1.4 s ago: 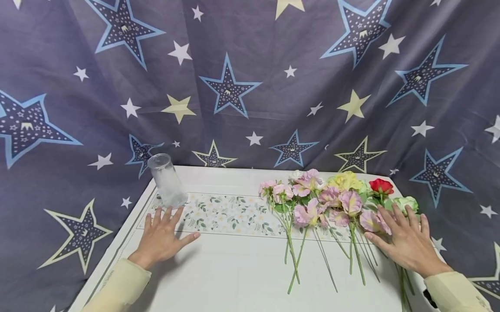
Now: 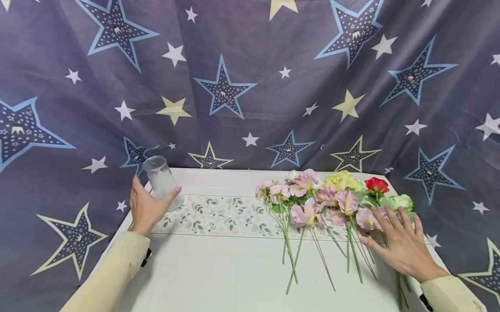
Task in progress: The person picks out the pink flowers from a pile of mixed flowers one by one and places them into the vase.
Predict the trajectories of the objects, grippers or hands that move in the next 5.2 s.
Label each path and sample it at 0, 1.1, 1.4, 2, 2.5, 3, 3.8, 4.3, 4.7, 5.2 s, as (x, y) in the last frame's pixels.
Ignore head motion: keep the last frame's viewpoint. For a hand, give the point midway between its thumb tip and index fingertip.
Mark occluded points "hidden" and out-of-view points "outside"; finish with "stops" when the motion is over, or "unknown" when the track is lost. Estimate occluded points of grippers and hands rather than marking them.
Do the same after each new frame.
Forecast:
frosted glass vase: (163, 183) (163, 183) (163, 184) (164, 184) (173, 186) (180, 189) (193, 191) (201, 193) (208, 195) (215, 196)
left hand: (152, 180) (156, 173) (156, 174) (157, 175) (165, 176) (173, 179) (185, 181) (194, 183) (201, 185) (209, 186)

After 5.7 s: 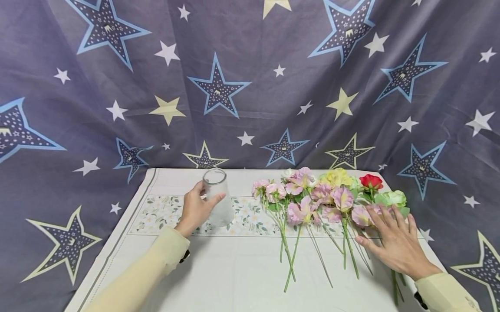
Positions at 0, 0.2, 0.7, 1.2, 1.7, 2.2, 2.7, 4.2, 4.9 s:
left hand: (212, 187) (216, 188) (222, 189) (221, 189) (214, 192) (208, 200) (208, 211) (236, 238) (243, 243)
right hand: (355, 220) (355, 221) (355, 220) (354, 221) (348, 220) (342, 220) (335, 222) (309, 225) (288, 232)

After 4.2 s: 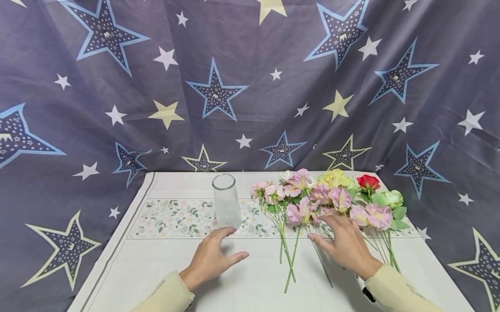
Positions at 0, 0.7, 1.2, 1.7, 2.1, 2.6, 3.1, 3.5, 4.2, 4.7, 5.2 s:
pale pink peony stem with bud: (272, 207) (272, 207) (272, 207) (272, 207) (272, 207) (272, 207) (269, 206) (268, 199) (271, 181) (271, 176) (268, 180)
left hand: (236, 240) (243, 245) (245, 246) (246, 246) (246, 246) (247, 247) (248, 246) (250, 243) (257, 239) (265, 230) (272, 223)
right hand: (307, 225) (287, 233) (281, 244) (282, 250) (283, 252) (282, 248) (281, 246) (280, 244) (279, 238) (275, 240) (271, 243)

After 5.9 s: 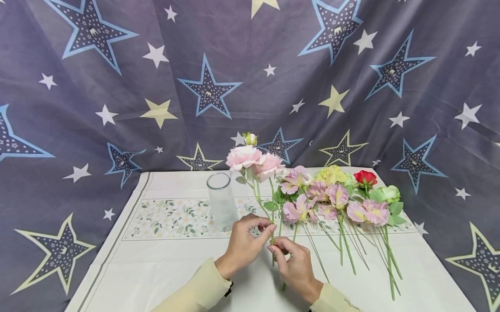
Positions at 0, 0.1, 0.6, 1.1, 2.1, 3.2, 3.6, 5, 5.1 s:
pale pink peony stem with bud: (258, 181) (257, 181) (250, 181) (238, 176) (209, 153) (178, 127) (171, 121) (193, 129) (197, 133)
left hand: (268, 226) (268, 226) (262, 221) (252, 213) (232, 191) (210, 165) (206, 159) (211, 164) (212, 166)
right hand: (263, 245) (263, 244) (267, 237) (273, 233) (278, 236) (273, 237) (270, 235) stops

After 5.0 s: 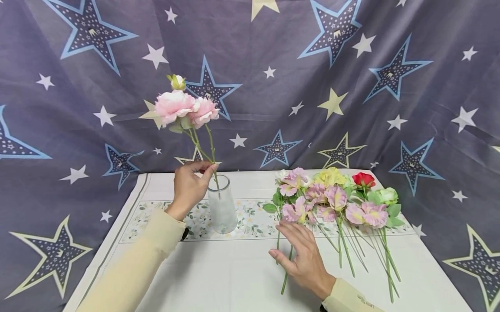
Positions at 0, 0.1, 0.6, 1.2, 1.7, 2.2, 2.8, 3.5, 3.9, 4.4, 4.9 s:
pale pink peony stem with bud: (193, 131) (198, 135) (205, 143) (203, 163) stops
left hand: (210, 166) (212, 168) (214, 176) (211, 183) (209, 185) (208, 197) (216, 212) (237, 229) (242, 232) (246, 238) (246, 241)
right hand: (267, 236) (267, 236) (267, 237) (267, 238) (268, 237) (270, 235) (273, 234) (278, 233) (284, 228) (296, 226) (304, 238)

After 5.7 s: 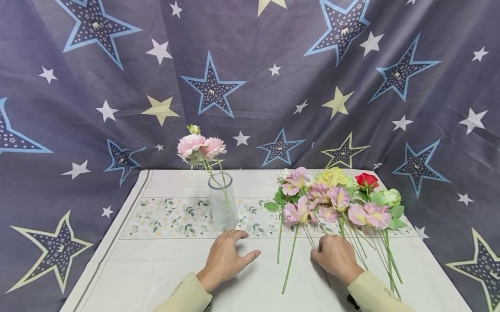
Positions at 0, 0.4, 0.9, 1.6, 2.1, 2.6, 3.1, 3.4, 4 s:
pink and yellow flower with thin stem: (299, 211) (299, 212) (302, 205) (306, 195) (306, 188) (296, 189) (288, 193) (283, 196) (276, 204)
left hand: (248, 242) (247, 243) (250, 243) (251, 243) (253, 239) (257, 236) (265, 232) (269, 229) (269, 227)
right hand: (312, 252) (312, 251) (307, 247) (304, 237) (299, 232) (290, 234) (281, 235) (277, 237) (270, 241)

